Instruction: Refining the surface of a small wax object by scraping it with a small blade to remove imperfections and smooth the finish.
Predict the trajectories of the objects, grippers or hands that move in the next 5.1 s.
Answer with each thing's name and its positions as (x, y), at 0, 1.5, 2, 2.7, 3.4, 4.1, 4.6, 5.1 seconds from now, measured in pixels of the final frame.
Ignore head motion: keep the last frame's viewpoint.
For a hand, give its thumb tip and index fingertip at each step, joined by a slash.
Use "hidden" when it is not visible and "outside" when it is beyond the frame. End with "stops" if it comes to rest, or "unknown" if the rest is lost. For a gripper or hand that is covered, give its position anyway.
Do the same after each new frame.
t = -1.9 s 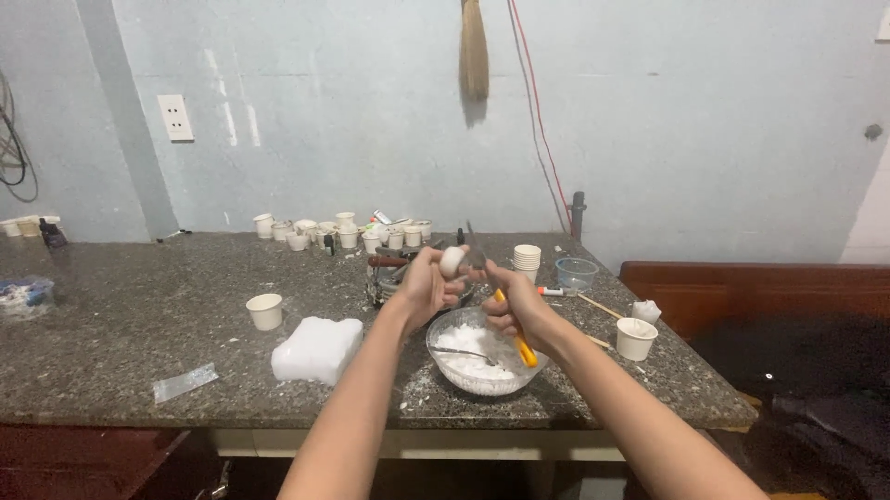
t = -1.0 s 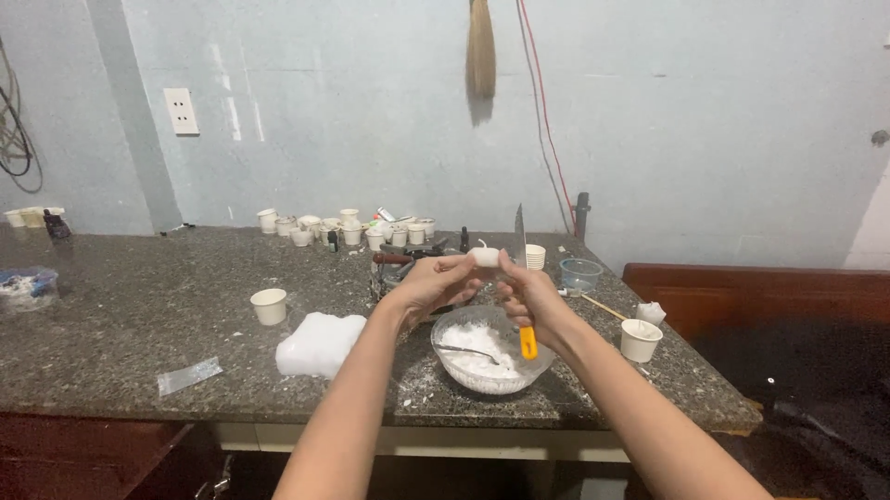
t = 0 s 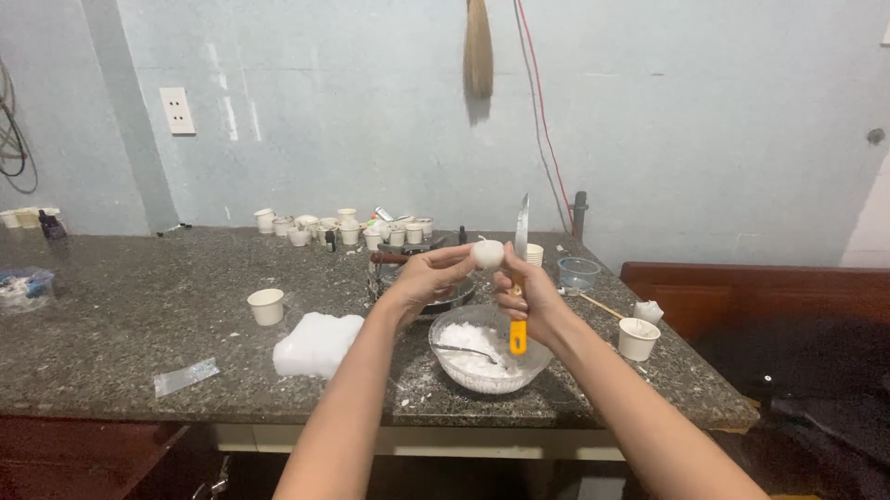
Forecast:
small white wax candle: (488, 254) (485, 248) (480, 249) (472, 255) (471, 241) (459, 240) stops
knife with yellow-orange handle: (519, 275) (520, 272) (520, 274) (516, 272) (481, 259) (470, 261) (466, 259) (459, 266)
left hand: (485, 260)/(475, 247) (481, 258)/(471, 254) (482, 252)/(478, 250) (465, 246)/(475, 253) (466, 239)/(476, 241) (428, 217)/(480, 232) (427, 213)/(476, 229) (423, 215)/(465, 231)
right hand: (505, 236)/(492, 262) (503, 241)/(487, 253) (495, 248)/(486, 251) (486, 248)/(478, 260) (467, 255)/(480, 240) (461, 267)/(467, 238) (461, 262)/(470, 231) (457, 266)/(465, 230)

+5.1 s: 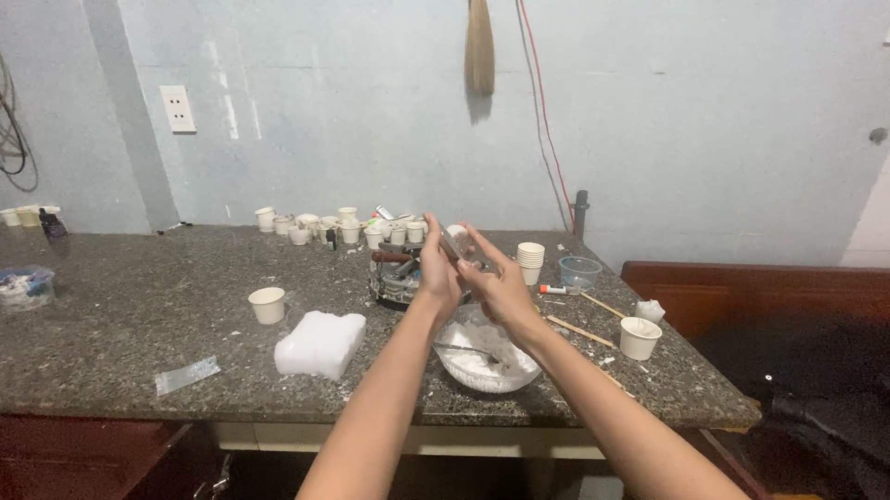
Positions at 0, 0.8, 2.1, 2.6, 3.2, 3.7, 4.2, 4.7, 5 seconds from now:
small white wax candle: (458, 236) (452, 232) (460, 234) (460, 272) (470, 276) (482, 275) (490, 279) (505, 260) (509, 257)
knife with yellow-orange handle: (462, 265) (467, 262) (490, 292) (528, 316) (549, 321) (553, 286) stops
left hand: (426, 214)/(468, 229) (430, 207)/(464, 218) (447, 207)/(466, 224) (432, 244)/(476, 258) (463, 263)/(487, 276) (482, 250)/(491, 275) (496, 254)/(492, 274) (499, 248)/(499, 248) (513, 252)/(503, 240)
right hand: (460, 265)/(467, 229) (455, 259)/(458, 223) (470, 259)/(470, 235) (490, 277)/(480, 265) (522, 286)/(520, 287) (512, 282)/(520, 299) (515, 277)/(527, 293) (519, 259)/(541, 288) (519, 257)/(512, 270)

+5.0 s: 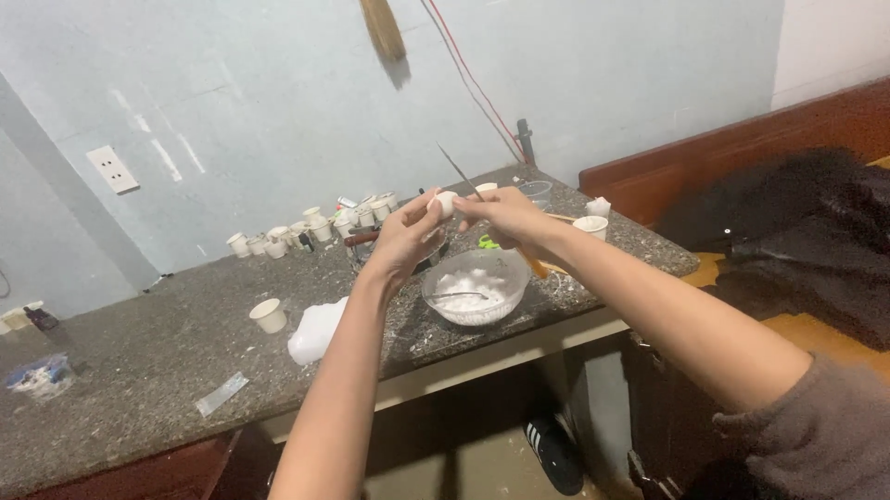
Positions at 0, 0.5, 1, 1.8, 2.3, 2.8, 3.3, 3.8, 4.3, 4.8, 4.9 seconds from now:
small white wax candle: (446, 204) (445, 195) (443, 195) (446, 186) (443, 188) (442, 193) (445, 206) (448, 214) (423, 199) (431, 194) (431, 194)
knife with yellow-orange handle: (491, 211) (493, 200) (499, 199) (500, 191) (501, 189) (501, 193) (495, 198) (503, 201) (465, 214) (450, 213) (451, 213)
left hand: (446, 198)/(440, 191) (444, 208)/(435, 182) (444, 206)/(429, 178) (446, 200)/(430, 183) (444, 199)/(434, 186) (438, 191)/(434, 195) (447, 203)/(445, 198) (459, 217)/(455, 198) (442, 211)/(420, 188) stops
right hand: (452, 201)/(454, 215) (455, 188)/(458, 205) (458, 198)/(463, 195) (454, 182)/(452, 195) (457, 181)/(451, 181) (449, 187)/(450, 193) (452, 199)/(450, 200) (487, 146)/(462, 206) (439, 193)/(439, 196) (432, 209)/(434, 190) (435, 208)/(435, 190)

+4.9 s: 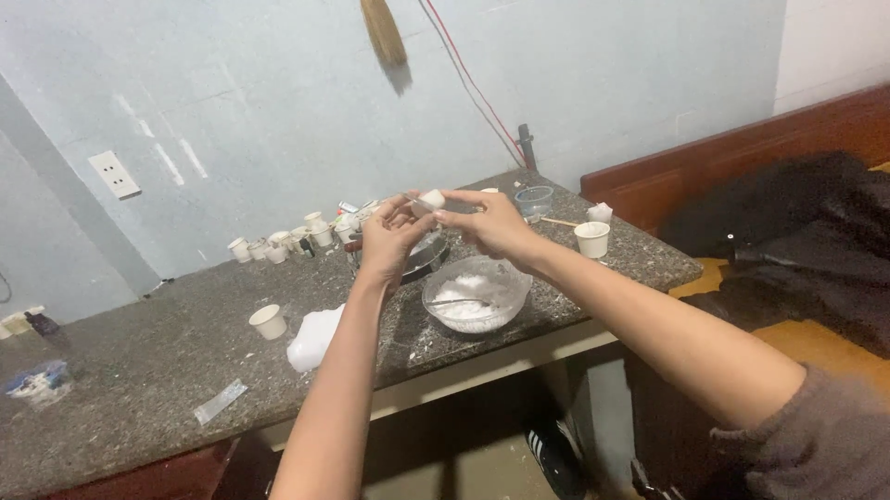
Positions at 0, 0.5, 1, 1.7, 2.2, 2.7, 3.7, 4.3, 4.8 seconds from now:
small white wax candle: (432, 200) (435, 206) (434, 201) (432, 210) (429, 218) (429, 220) (432, 223) (437, 225) (421, 221)
left hand: (443, 222)/(418, 192) (435, 226)/(409, 187) (442, 226)/(411, 181) (447, 243)/(433, 197) (444, 246)/(434, 203) (448, 246)/(437, 206) (448, 251)/(435, 209) (458, 245)/(445, 201) (436, 234)/(421, 204)
right hand: (436, 215)/(437, 196) (437, 222)/(438, 198) (435, 222)/(437, 195) (437, 231)/(435, 198) (436, 237)/(430, 206) (442, 238)/(434, 209) (445, 237)/(440, 216) (450, 228)/(443, 208) (448, 213)/(443, 196)

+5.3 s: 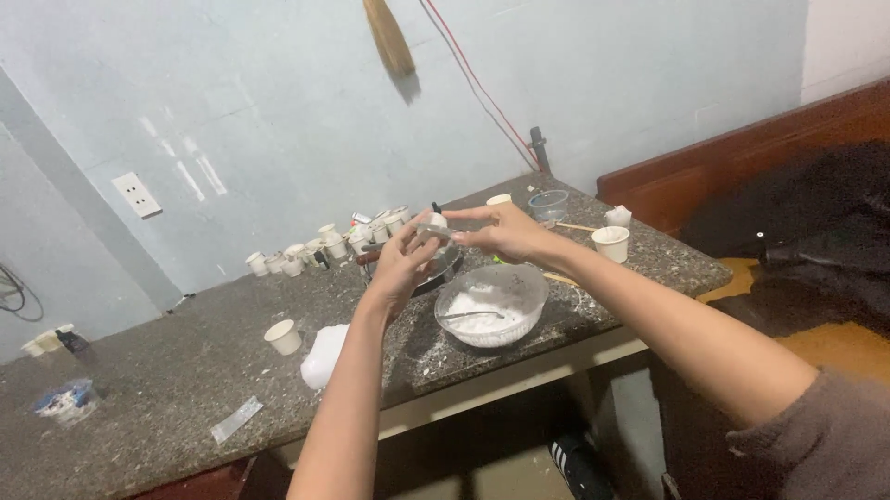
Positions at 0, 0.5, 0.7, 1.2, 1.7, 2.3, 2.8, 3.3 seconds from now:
left hand: (446, 240)/(429, 211) (452, 255)/(437, 215) (450, 253)/(439, 215) (452, 248)/(433, 208) (454, 256)/(435, 215) (455, 255)/(444, 214) (458, 260)/(447, 220) (457, 264)/(441, 210)

